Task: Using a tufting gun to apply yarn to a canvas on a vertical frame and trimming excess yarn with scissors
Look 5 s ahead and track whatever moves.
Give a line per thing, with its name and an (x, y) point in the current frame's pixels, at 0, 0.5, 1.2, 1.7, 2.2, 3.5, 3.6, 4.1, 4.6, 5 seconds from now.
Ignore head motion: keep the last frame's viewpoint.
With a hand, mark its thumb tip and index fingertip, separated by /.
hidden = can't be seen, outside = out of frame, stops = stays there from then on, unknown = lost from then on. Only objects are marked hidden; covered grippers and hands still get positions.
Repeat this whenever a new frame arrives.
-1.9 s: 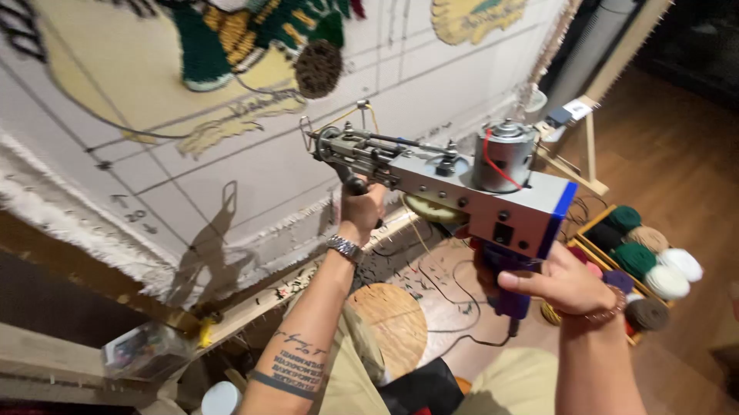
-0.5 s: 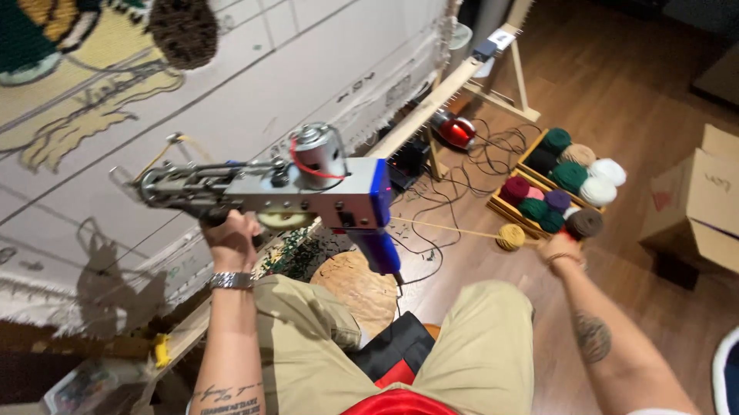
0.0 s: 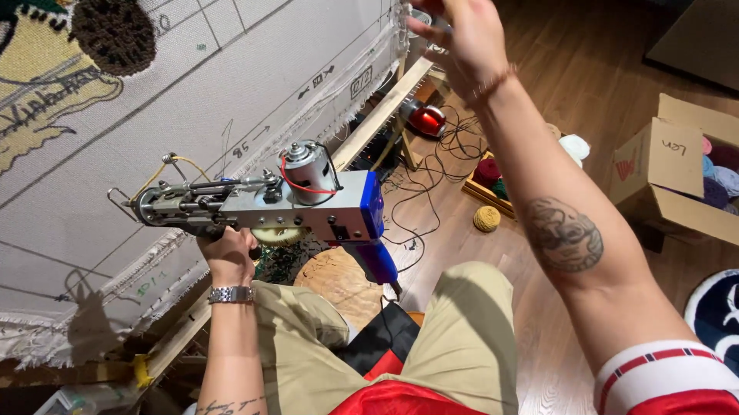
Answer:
silver and blue tufting gun: (283, 205) (273, 209) (283, 180) (307, 177) (299, 173) (190, 74) (190, 76) (166, 70) (119, 63) (126, 54)
yellow yarn strand: (398, 121) (392, 109) (285, 238) (285, 238) (285, 238) (285, 238) (285, 238) (285, 238) (123, 168) (114, 160)
left hand: (227, 222)/(228, 238) (227, 234)/(222, 237) (223, 210)/(224, 220) (251, 215)/(249, 216) (249, 214)/(241, 211) (132, 119)/(124, 119) (132, 118)/(124, 121) (122, 111)/(115, 115) (100, 90)/(100, 95) (85, 76)/(87, 81)
right hand: outside outside (366, 231)/(337, 200) (322, 211)/(343, 222) (322, 216)/(337, 222) (215, 159)/(230, 155) (215, 162)/(228, 155) (181, 157)/(198, 151) (108, 154)/(114, 158) (151, 145)/(150, 132)

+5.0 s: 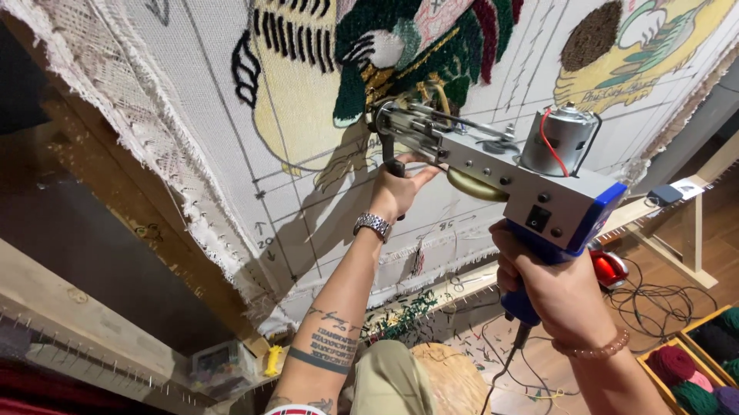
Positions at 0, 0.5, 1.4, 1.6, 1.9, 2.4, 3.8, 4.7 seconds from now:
silver and blue tufting gun: (494, 169) (545, 196) (589, 210) (599, 217) (601, 225) (597, 229) (552, 205) (526, 188)
yellow yarn strand: (442, 231) (464, 254) (483, 267) (496, 261) (496, 261) (496, 261) (460, 267) (446, 262)
left hand: (438, 166)/(425, 164) (467, 197)/(468, 191) (492, 214)/(475, 189) (440, 180)/(416, 158) (384, 124)/(382, 119) (379, 136)/(381, 140) (481, 205)/(462, 196) (461, 205)/(458, 208)
right hand: (505, 243)/(506, 233) (570, 282)/(548, 259) (607, 298)/(588, 278) (613, 300)/(601, 289) (614, 309)/(593, 289) (610, 309)/(610, 303) (584, 291)/(564, 271) (553, 268)/(548, 253)

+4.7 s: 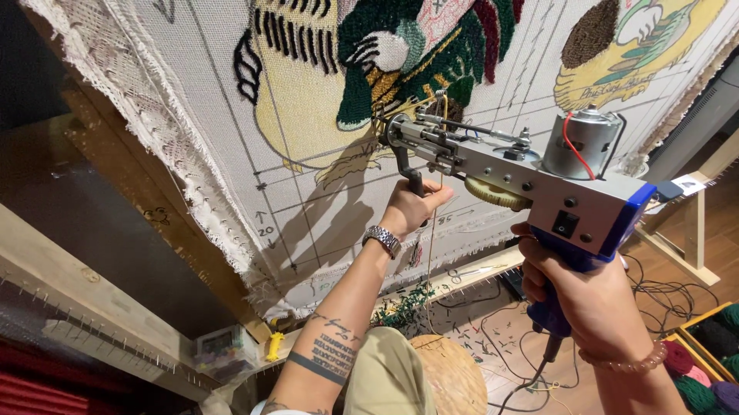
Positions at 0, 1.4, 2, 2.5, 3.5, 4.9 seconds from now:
silver and blue tufting gun: (508, 173) (478, 151) (554, 183) (542, 184) (474, 164) (555, 201)
yellow yarn strand: (432, 242) (436, 208) (452, 237) (459, 237) (427, 224) (468, 245)
left hand: (451, 191)/(448, 195) (440, 159)/(432, 155) (474, 190)/(471, 193) (471, 195)/(474, 189) (438, 169)/(436, 171) (478, 202)/(477, 194)
right hand: (526, 244)/(523, 232) (488, 214)/(489, 203) (570, 253)/(554, 237) (565, 259)/(543, 238) (495, 242)/(492, 218) (569, 276)/(558, 263)

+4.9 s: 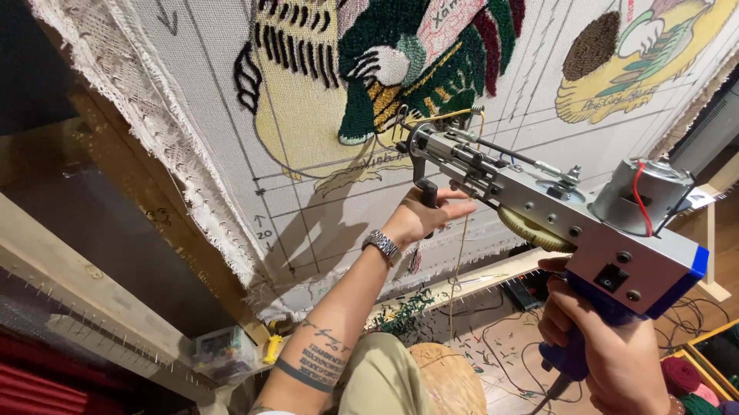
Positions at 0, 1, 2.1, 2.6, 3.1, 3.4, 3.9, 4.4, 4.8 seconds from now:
silver and blue tufting gun: (545, 210) (533, 202) (488, 180) (462, 171) (464, 161) (483, 172) (547, 196) (529, 200) (511, 192)
yellow yarn strand: (461, 251) (454, 244) (433, 239) (419, 230) (429, 219) (434, 226) (445, 247) (455, 252) (448, 248)
left hand: (471, 209)/(471, 201) (443, 204)/(437, 187) (449, 188)/(446, 188) (429, 174)/(424, 171) (432, 165)/(427, 160) (446, 176)/(439, 173) (471, 190)/(473, 191) (467, 202)/(467, 201) (460, 196)/(458, 195)
right hand: (555, 284)/(545, 272) (546, 278)/(533, 259) (502, 251)/(497, 234) (463, 228)/(469, 234) (468, 226)/(472, 216) (495, 239)/(491, 223) (563, 280)/(544, 256) (547, 279)/(530, 259) (530, 264)/(515, 247)

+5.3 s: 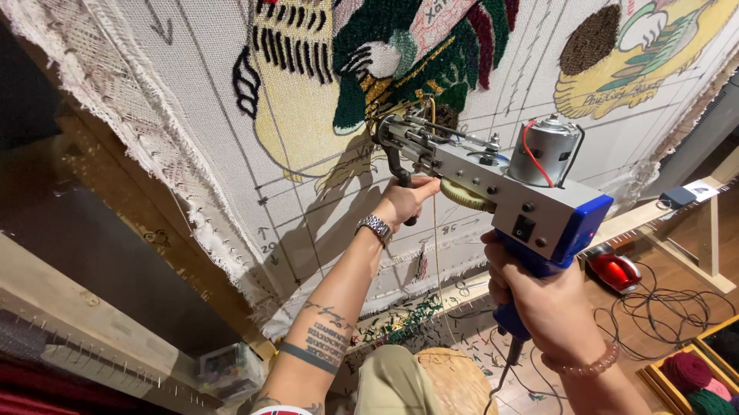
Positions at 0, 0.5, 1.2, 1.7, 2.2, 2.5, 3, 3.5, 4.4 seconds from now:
silver and blue tufting gun: (477, 180) (482, 171) (572, 207) (540, 207) (506, 185) (478, 178) (481, 168) (561, 213) (595, 262)
yellow yarn strand: (436, 240) (451, 229) (484, 264) (479, 266) (456, 249) (445, 237) (455, 227) (492, 260) (540, 301)
left hand: (441, 183)/(438, 184) (444, 178)/(442, 176) (499, 207)/(495, 209) (482, 211)/(479, 211) (463, 195)/(460, 195) (440, 184)/(433, 183) (442, 174)/(440, 179) (488, 204)/(480, 207) (391, 137)/(392, 130)
right hand: (499, 260)/(491, 239) (498, 247)/(488, 231) (598, 303)/(577, 283) (570, 292)/(549, 267) (532, 261)/(520, 245) (497, 240)/(507, 250) (498, 232)/(495, 224) (589, 292)/(567, 270) (600, 340)/(590, 317)

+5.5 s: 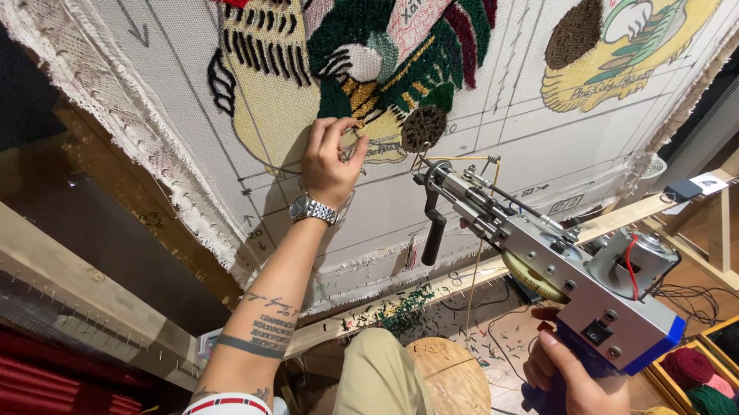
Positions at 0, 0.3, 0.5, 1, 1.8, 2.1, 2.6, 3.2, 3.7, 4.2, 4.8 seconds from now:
silver and blue tufting gun: (547, 263) (551, 264) (550, 267) (557, 272) (522, 224) (515, 217) (496, 198) (453, 178) (434, 165) (452, 167) (518, 194)
yellow yarn strand: (475, 277) (475, 277) (475, 277) (475, 277) (443, 265) (435, 265) (423, 259) (413, 237) (405, 217) (402, 221) (440, 254)
left hand: (366, 134)/(353, 123) (355, 124)/(351, 122) (363, 135)/(355, 134) (388, 167)/(378, 144) (459, 214)/(452, 221) (454, 215)/(452, 218) (449, 204)/(448, 201) (426, 181)/(427, 187) (410, 167)/(400, 180) (422, 170)/(412, 183) (456, 193)/(463, 199)
right hand: (542, 332)/(531, 319) (546, 335)/(533, 317) (546, 340)/(533, 321) (553, 346)/(541, 326) (533, 305)/(527, 301) (523, 297)/(510, 280) (502, 274)/(491, 259) (457, 246)/(450, 232) (432, 233)/(435, 222) (458, 239)/(457, 221) (528, 286)/(515, 263)

